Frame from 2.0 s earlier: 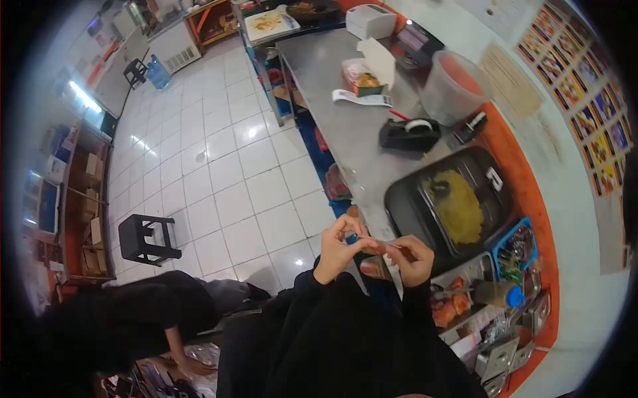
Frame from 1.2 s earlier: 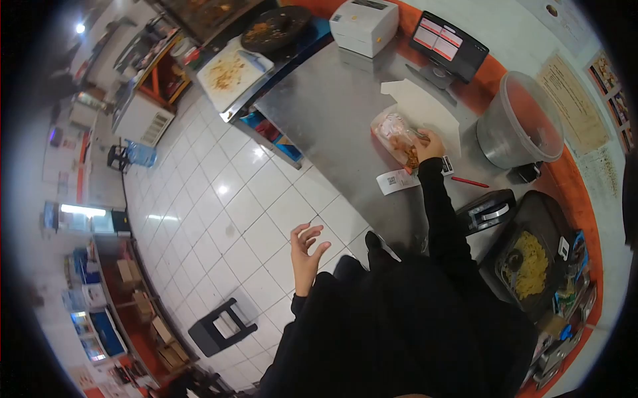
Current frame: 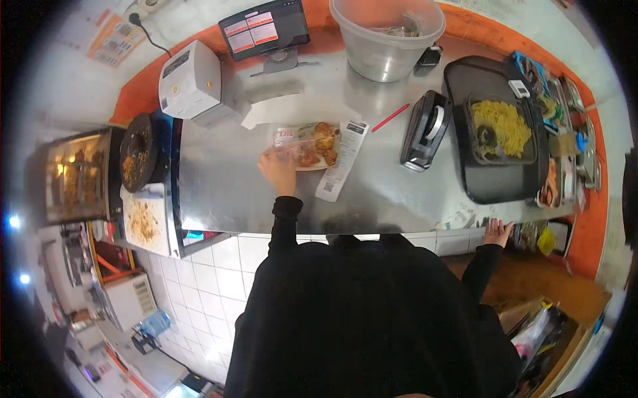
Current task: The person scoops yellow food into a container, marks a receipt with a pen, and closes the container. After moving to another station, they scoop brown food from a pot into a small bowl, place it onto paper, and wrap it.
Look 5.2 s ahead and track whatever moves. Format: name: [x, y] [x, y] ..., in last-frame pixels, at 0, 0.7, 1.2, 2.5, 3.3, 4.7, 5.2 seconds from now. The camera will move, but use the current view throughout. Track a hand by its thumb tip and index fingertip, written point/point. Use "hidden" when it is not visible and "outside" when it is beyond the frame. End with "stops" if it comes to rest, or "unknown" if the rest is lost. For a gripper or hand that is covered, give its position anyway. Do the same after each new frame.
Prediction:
red cardboard food box: [305, 144] [322, 136] [320, 135] [310, 140] [310, 140] [302, 144] [303, 144]
dark translucent food cover: [495, 129] [492, 102] [540, 59] [509, 45] stops
metal serving scoop: [486, 137] [486, 137] [486, 137] [480, 142] [482, 146] [361, 120] [488, 135]
left hand: [292, 154]/[284, 151] [306, 166]/[291, 168] [320, 147]/[309, 145] [478, 150]/[469, 139] [476, 155]/[471, 133] [300, 170]/[296, 164] [299, 189]/[290, 185]
right hand: [513, 222]/[501, 220] [521, 159]/[507, 166] [583, 102]/[584, 90] [491, 151]/[491, 155] [494, 151]/[492, 156] [382, 132]/[375, 134] [530, 103]/[534, 96]

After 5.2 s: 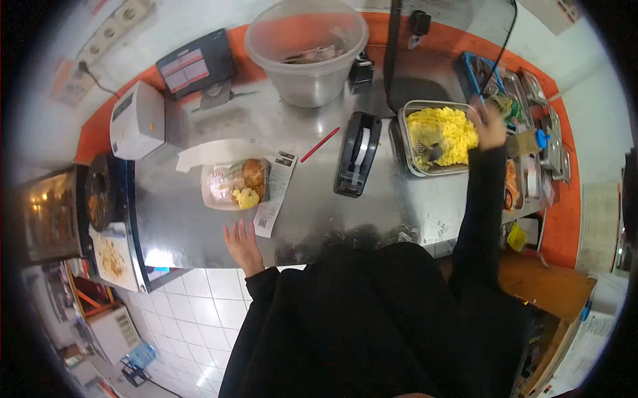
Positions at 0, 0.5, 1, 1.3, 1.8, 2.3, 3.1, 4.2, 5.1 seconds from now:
white paper receipt: [275, 194] [275, 194] [275, 194] [275, 192] [283, 204] [280, 197] [275, 194] [270, 197] [265, 202]
red pen: [320, 144] [320, 144] [320, 144] [320, 144] [320, 144] [312, 161] [289, 213] [286, 218] [284, 223]
dark translucent food cover: [451, 50] [442, 48] [454, 157] [447, 154] [438, 141] stops
left hand: [229, 230]/[225, 225] [238, 252]/[231, 243] [253, 242]/[238, 238] [258, 222]/[242, 216] [283, 234]/[274, 217] [281, 235]/[273, 215] [279, 234]/[271, 215] [278, 236]/[270, 218] [273, 236]/[270, 223]
right hand: [469, 111]/[475, 101] outside [478, 235]/[497, 228] [439, 241]/[469, 230] [409, 210]/[422, 204] [315, 155]/[315, 149] [284, 201]/[288, 200] [287, 207]/[290, 204] [293, 208]/[295, 208]

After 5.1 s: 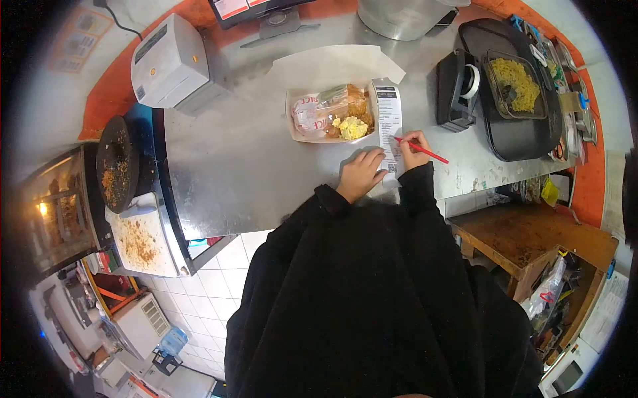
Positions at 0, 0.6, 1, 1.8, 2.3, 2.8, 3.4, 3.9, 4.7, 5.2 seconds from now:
red cardboard food box: [332, 112] [332, 112] [332, 112] [311, 119] [307, 124] [311, 124] [307, 115] stops
white paper receipt: [390, 127] [389, 127] [389, 140] stops
red pen: [423, 150] [412, 155] [422, 124] [424, 112] stops
left hand: [385, 172]/[383, 157] [385, 172]/[383, 157] [324, 149]/[320, 146] [277, 142]/[273, 147] [277, 130]/[277, 113] [272, 121]/[275, 109] [298, 149]/[291, 128] [312, 142]/[312, 139] stops
right hand: [403, 140]/[406, 140] [397, 146]/[399, 146] [424, 136]/[432, 132] [351, 105]/[360, 112] [345, 95]/[332, 80] [337, 98]/[329, 85] [346, 133]/[328, 113] [465, 111]/[471, 107] [446, 133]/[447, 137] [321, 136]/[326, 111]

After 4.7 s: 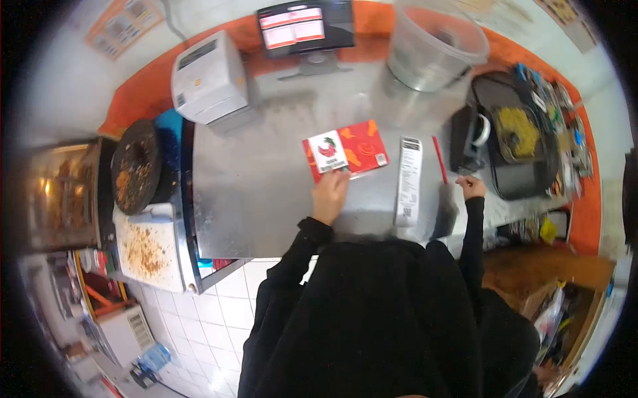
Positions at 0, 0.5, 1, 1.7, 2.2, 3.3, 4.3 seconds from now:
red cardboard food box: [345, 151] [342, 149] [343, 150] [343, 150] [343, 150] [354, 161] [532, 316]
white paper receipt: [409, 182] [409, 182] [409, 182] [409, 182] [423, 166] [370, 168] [545, 325]
left hand: [344, 181]/[346, 176] [348, 178]/[347, 173] [297, 88]/[292, 73] [372, 124]/[374, 112] [425, 172]/[415, 140] [345, 180]/[345, 133] [526, 318]/[542, 317]
right hand: [458, 177]/[458, 180] [354, 173]/[361, 150] [485, 155]/[491, 153] [487, 163]/[482, 166] [470, 167]/[474, 172] [471, 201]/[467, 201] [519, 338]/[520, 335]

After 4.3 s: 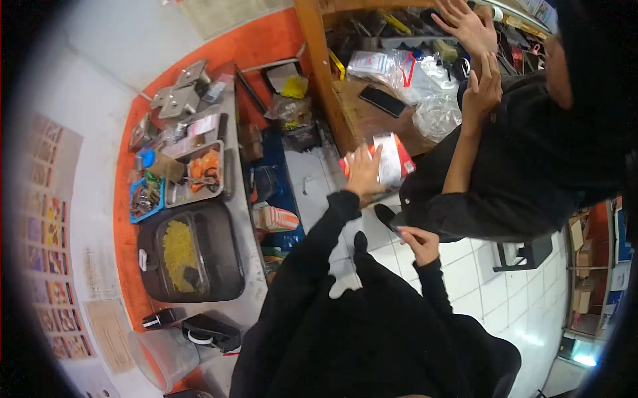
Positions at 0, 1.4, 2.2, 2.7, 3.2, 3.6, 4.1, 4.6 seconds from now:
red cardboard food box: [380, 164] [397, 166] [394, 157] [452, 109] stops
white paper receipt: [387, 159] [392, 116] [437, 53] [437, 53] [437, 53] [437, 53] hidden hidden
smartphone: [382, 100] [382, 100] [377, 100] [363, 77] [388, 72] [380, 79] [377, 118] [370, 95]
left hand: [382, 185]/[379, 147] [386, 129]/[392, 116] [371, 110]/[378, 87] [346, 84]/[368, 57] [362, 49]/[370, 46] [367, 67]/[382, 75] [369, 109]/[375, 117] [365, 91]/[357, 89]
right hand: [404, 235]/[400, 229] [415, 139]/[427, 125] [377, 127]/[388, 107] [379, 86]/[399, 84] [379, 83]/[393, 82] [378, 89]/[404, 84] [373, 125]/[397, 123] [403, 246]/[423, 261]

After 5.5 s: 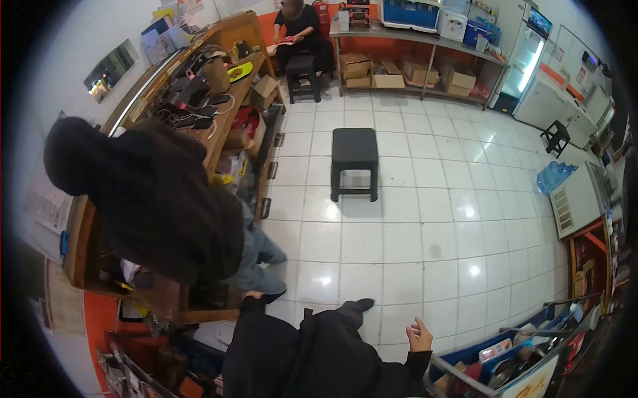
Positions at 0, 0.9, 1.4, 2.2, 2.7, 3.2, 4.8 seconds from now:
left hand: [264, 296]/[260, 290] [453, 241]/[447, 240] [522, 204]/[521, 205] [555, 229]/[552, 228] [606, 251]/[604, 253] [616, 272]/[615, 272] unknown
right hand: [408, 328]/[416, 317] [555, 266]/[556, 263] [570, 266]/[571, 265] [598, 255]/[599, 255] [609, 282]/[608, 285] [611, 285]/[610, 290] unknown

